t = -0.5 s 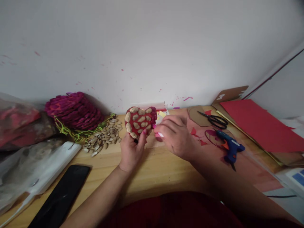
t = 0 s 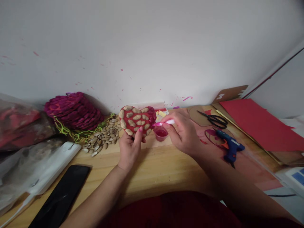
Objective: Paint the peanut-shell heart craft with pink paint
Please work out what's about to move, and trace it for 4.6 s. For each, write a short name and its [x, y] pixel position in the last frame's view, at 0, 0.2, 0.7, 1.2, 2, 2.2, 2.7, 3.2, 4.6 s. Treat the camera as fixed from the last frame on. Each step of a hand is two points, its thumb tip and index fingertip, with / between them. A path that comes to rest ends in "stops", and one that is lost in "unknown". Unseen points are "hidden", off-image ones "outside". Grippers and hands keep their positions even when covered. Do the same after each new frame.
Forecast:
peanut-shell heart craft: [137, 120] [137, 121] [137, 121] [136, 120] [137, 120] [139, 121] [145, 124] [146, 123] [147, 125]
white and pink paintbrush: [164, 123] [163, 122] [164, 122] [164, 127] [170, 121] [176, 114] [172, 118] [172, 120] [181, 114]
left hand: [143, 127]/[141, 136] [140, 125]/[140, 133] [142, 125]/[140, 131] [138, 124]/[140, 131] [139, 125]/[141, 131] [142, 126]/[142, 133] [150, 133]/[150, 141] [149, 133]/[150, 142] [148, 133]/[149, 132]
right hand: [166, 122]/[163, 126] [166, 122]/[163, 123] [166, 121]/[163, 123] [161, 126]/[164, 128] [167, 119]/[168, 122] [177, 111]/[176, 113] [172, 120]/[169, 116] [172, 120]/[168, 118] [182, 115]/[178, 113]

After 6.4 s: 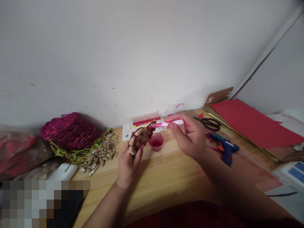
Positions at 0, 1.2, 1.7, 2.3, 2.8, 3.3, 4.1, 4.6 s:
left hand: [141, 145]/[141, 141] [140, 145]/[140, 151] stops

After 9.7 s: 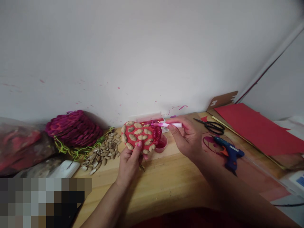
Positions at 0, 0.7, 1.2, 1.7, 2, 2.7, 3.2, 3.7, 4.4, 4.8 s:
white and pink paintbrush: [167, 125] [166, 125] [165, 126] [166, 125] [165, 125] [165, 126] [164, 127] [165, 125] [164, 126] [161, 131]
right hand: [170, 125]/[167, 123] [169, 126]/[166, 124] [168, 126]/[165, 125] [168, 126]/[165, 124] [167, 127]/[164, 125] [166, 127]/[164, 125] [167, 127]/[164, 125] [167, 127]/[163, 125] [166, 127]/[163, 126] [163, 133]/[156, 131]

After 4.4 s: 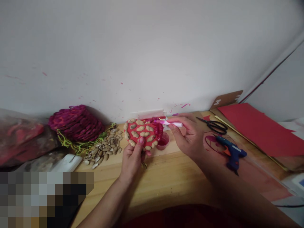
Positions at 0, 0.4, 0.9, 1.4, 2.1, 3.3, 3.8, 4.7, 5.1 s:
white and pink paintbrush: [168, 124] [165, 128] [162, 130] [172, 123] [163, 132] [159, 124] stops
right hand: [170, 125]/[167, 123] [166, 130]/[160, 128] [165, 131]/[160, 129] [168, 123]/[168, 124] [161, 132]/[168, 137] [160, 125]/[156, 124] stops

